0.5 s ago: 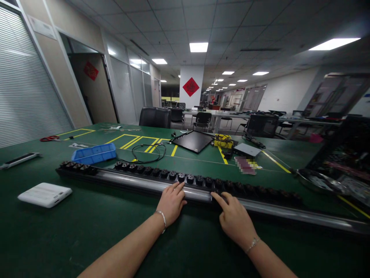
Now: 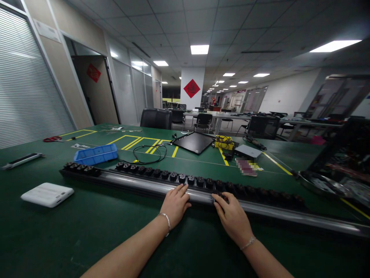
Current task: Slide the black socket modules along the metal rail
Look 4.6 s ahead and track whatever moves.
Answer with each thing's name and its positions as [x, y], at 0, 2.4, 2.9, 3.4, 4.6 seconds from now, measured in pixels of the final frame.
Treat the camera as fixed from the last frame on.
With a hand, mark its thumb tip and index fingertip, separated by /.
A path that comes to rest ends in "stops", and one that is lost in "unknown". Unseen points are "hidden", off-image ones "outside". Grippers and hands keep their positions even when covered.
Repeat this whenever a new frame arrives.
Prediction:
left hand: [189, 205]/[189, 201] [191, 206]/[192, 197] [192, 206]/[192, 197] [192, 204]/[193, 193] [109, 173]/[93, 170]

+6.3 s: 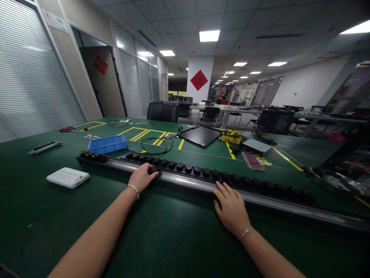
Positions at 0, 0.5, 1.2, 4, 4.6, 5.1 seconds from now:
black socket module: [153, 170] [187, 180] [209, 186] hidden hidden hidden
left hand: [157, 172]/[153, 170] [183, 188]/[185, 179] [197, 203]/[202, 187] [195, 200]/[200, 186] [194, 198]/[197, 184] [151, 164]/[151, 159]
right hand: [217, 200]/[213, 191] [217, 200]/[212, 191] [210, 199]/[204, 185] unknown

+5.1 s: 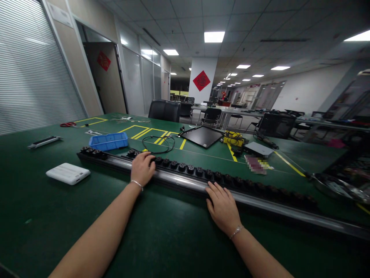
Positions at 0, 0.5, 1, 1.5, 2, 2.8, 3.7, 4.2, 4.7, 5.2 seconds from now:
black socket module: [101, 154] [101, 154] [103, 156] [102, 155] [108, 157] [119, 159] [140, 165] [163, 173] [165, 173] [176, 177]
left hand: [153, 163]/[153, 158] [117, 159]/[96, 154] [115, 159]/[97, 151] [114, 158]/[98, 151] unknown

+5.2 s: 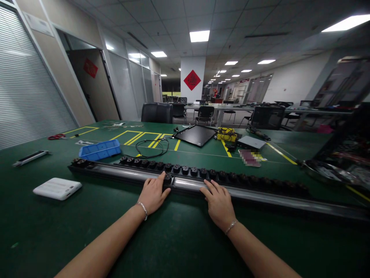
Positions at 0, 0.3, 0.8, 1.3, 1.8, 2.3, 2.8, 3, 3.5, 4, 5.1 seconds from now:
black socket module: [168, 180] [171, 179] [179, 180] [189, 182] [191, 182] [199, 183] [205, 185] [214, 186] [232, 187] [253, 187] hidden
left hand: [168, 188]/[165, 173] [171, 190]/[168, 173] [179, 193]/[176, 175] [186, 199]/[186, 179] [189, 203]/[190, 183] [189, 201]/[191, 183] [187, 201]/[192, 186] [187, 200]/[191, 186] [187, 197]/[191, 185] stops
right hand: [210, 197]/[199, 190] [211, 198]/[200, 190] [209, 198]/[202, 190] [203, 200]/[191, 186] [202, 201]/[190, 188] [206, 201]/[195, 188] [210, 200]/[199, 187] [212, 199]/[208, 189] [224, 190]/[224, 191] [254, 192]/[249, 192] unknown

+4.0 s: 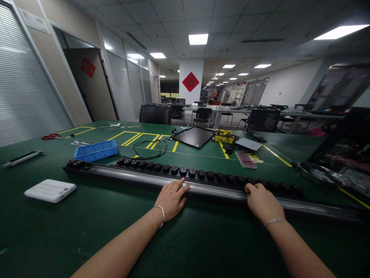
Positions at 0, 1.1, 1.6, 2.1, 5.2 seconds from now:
black socket module: [81, 165] [81, 165] [81, 165] [81, 165] [112, 169]
left hand: [184, 198]/[189, 186] [183, 199]/[190, 186] [183, 200]/[190, 186] [184, 200]/[190, 186] [113, 170]/[109, 167]

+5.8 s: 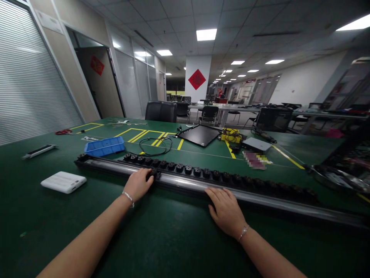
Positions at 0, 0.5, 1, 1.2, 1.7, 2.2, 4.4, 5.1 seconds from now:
black socket module: [154, 174] [187, 183] [209, 187] [210, 186] [231, 189] [260, 190] hidden hidden
left hand: [152, 177]/[152, 171] [185, 192]/[188, 179] [199, 198]/[205, 188] [200, 201]/[206, 187] [204, 205]/[207, 190] [203, 204]/[207, 190] [203, 204]/[206, 188] [113, 153]/[102, 147]
right hand: [212, 204]/[204, 191] [213, 204]/[206, 187] [213, 203]/[203, 189] [215, 202]/[205, 189] [222, 195]/[225, 194] [261, 195]/[256, 190] [254, 188]/[251, 179] [215, 205]/[210, 191]

